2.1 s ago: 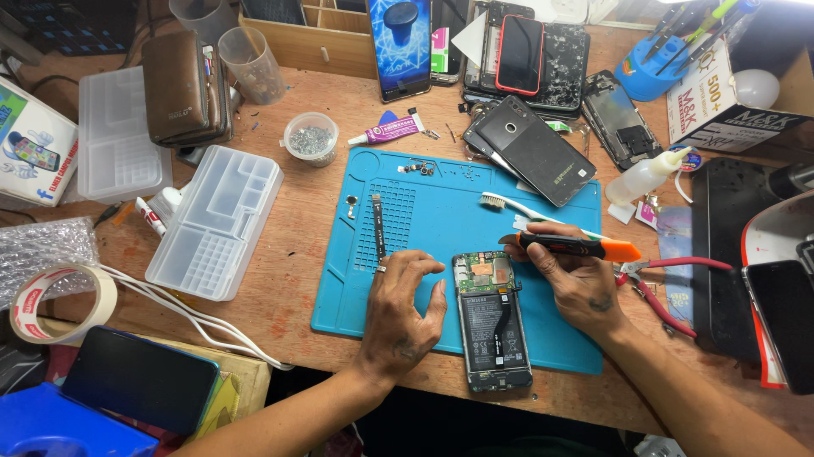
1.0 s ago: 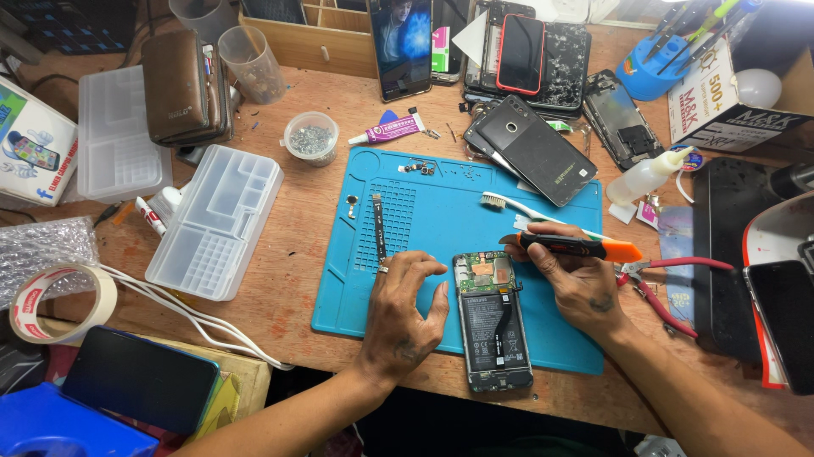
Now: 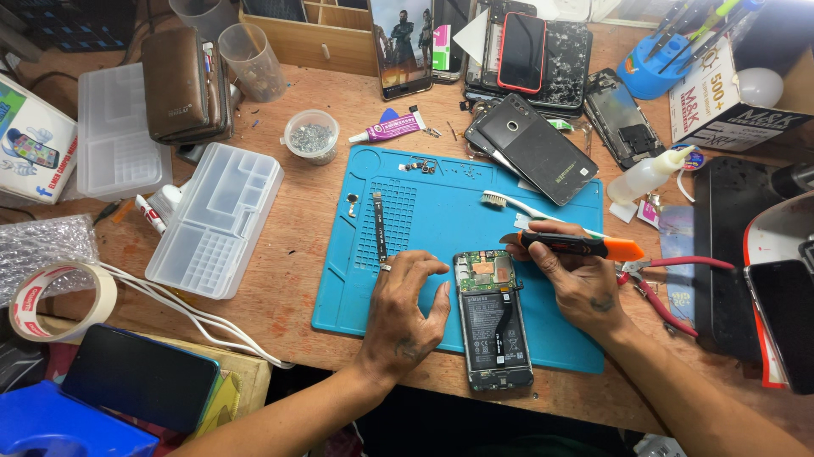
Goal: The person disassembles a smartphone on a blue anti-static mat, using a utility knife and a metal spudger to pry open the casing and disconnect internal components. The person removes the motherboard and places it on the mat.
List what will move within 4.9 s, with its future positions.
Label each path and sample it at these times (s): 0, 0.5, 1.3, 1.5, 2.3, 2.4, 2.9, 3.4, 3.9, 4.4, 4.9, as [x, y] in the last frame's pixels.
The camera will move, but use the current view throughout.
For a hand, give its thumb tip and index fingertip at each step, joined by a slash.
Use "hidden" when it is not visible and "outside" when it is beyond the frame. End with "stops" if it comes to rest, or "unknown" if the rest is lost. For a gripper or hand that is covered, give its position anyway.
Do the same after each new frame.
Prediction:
orange and black opener knife: [575, 244] [572, 254] [559, 263] [564, 233] [558, 209] [558, 208] [571, 234] [572, 237] [568, 248] [571, 242] [570, 242]
left hand: [447, 289]/[443, 271] [447, 288]/[443, 271] [450, 294]/[447, 276] [450, 296]/[448, 278] [475, 319]/[453, 277] [475, 319]/[453, 276] [469, 311]/[453, 275] [468, 310]/[454, 275] [467, 309]/[453, 275] [468, 309]/[454, 277] [467, 309]/[454, 284]
right hand: [535, 252]/[529, 228] [532, 258]/[531, 237] [520, 263]/[520, 244] [527, 245]/[524, 231] [530, 230]/[521, 235] [530, 231]/[520, 234] [535, 245]/[528, 228] [535, 246]/[526, 227] [528, 254]/[523, 231] [532, 247]/[525, 226] [532, 248]/[525, 225]

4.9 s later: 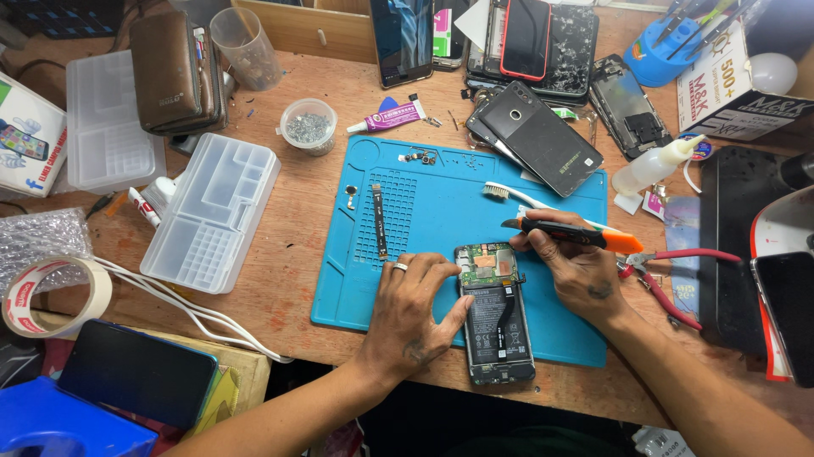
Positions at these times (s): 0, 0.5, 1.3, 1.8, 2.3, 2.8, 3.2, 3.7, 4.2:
orange and black opener knife: [575, 234] [574, 234] [575, 234] [583, 242] [586, 243] [576, 246] [585, 214] stops

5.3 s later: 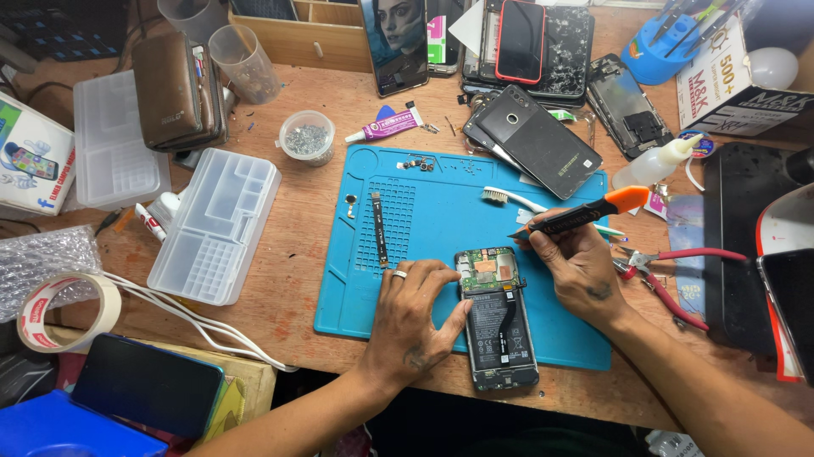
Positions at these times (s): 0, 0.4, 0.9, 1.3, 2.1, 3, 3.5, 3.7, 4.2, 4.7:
orange and black opener knife: [580, 215] [562, 212] [543, 225] [527, 237] [531, 197] [570, 210] [550, 216] [526, 225] stops
white and green toothbrush: [541, 209] [541, 209] [541, 209] [541, 209] [541, 209] [541, 209] [541, 209] [541, 209] [561, 203] [562, 198]
left hand: [469, 307]/[454, 281] [468, 305]/[455, 277] [469, 308]/[456, 279] [472, 314]/[459, 282] [470, 313]/[457, 280] [480, 305]/[457, 254] [484, 313]/[456, 251] [476, 305]/[455, 254] stops
right hand: [534, 237]/[533, 224] [527, 242]/[524, 223] [520, 250]/[518, 234] [511, 254]/[511, 235] [516, 235]/[516, 212] [532, 242]/[534, 233] [542, 249]/[534, 227] [534, 256]/[533, 230] [532, 248]/[544, 234] [539, 241]/[552, 221]

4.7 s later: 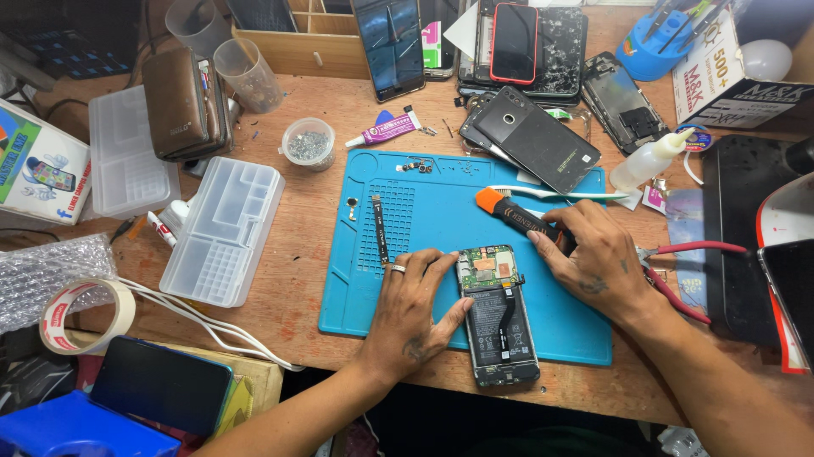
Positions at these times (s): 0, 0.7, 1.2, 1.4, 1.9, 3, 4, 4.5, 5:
opened smartphone with exposed battery and board: [497, 315] [497, 315] [497, 315] [497, 315] [494, 307] [482, 307] [480, 314] [478, 318] [468, 317]
left hand: [471, 305]/[451, 258] [472, 306]/[452, 258] [468, 305]/[455, 258] [464, 304]/[457, 257] [458, 307]/[451, 250] [469, 301]/[465, 269] [467, 304]/[467, 270] [467, 303]/[467, 277] [461, 296]/[460, 275]
right hand: [535, 238]/[548, 217] [533, 237]/[541, 210] [524, 254]/[522, 237] [526, 257]/[524, 234] [532, 261]/[527, 232] [523, 268]/[520, 231] [481, 263]/[489, 247] [474, 264]/[493, 253] [475, 306]/[492, 257]

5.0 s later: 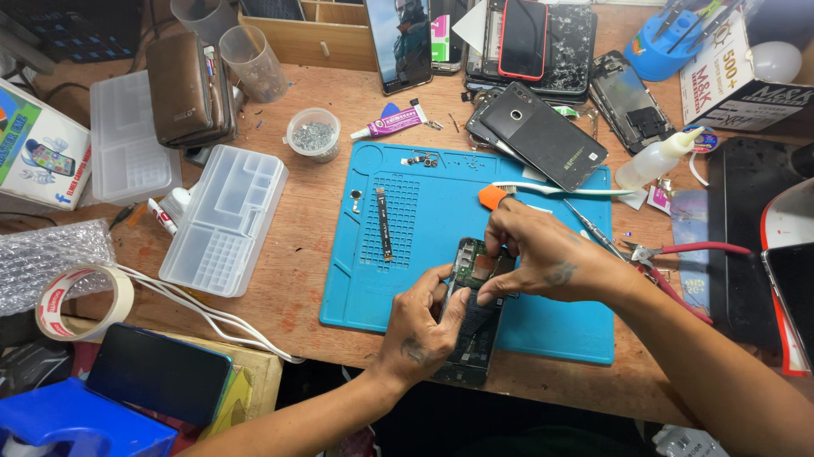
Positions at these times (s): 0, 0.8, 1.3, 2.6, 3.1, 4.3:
opened smartphone with exposed battery and board: [472, 314] [470, 306] [462, 304] [456, 298] stops
left hand: [466, 292]/[465, 271] [458, 287]/[458, 268] [449, 283]/[452, 264] [440, 280]/[438, 264] stops
right hand: [480, 302]/[499, 253] [502, 254]/[501, 237] [521, 254]/[517, 238] [489, 297]/[468, 264] [497, 276]/[482, 267] [499, 277]/[469, 266]

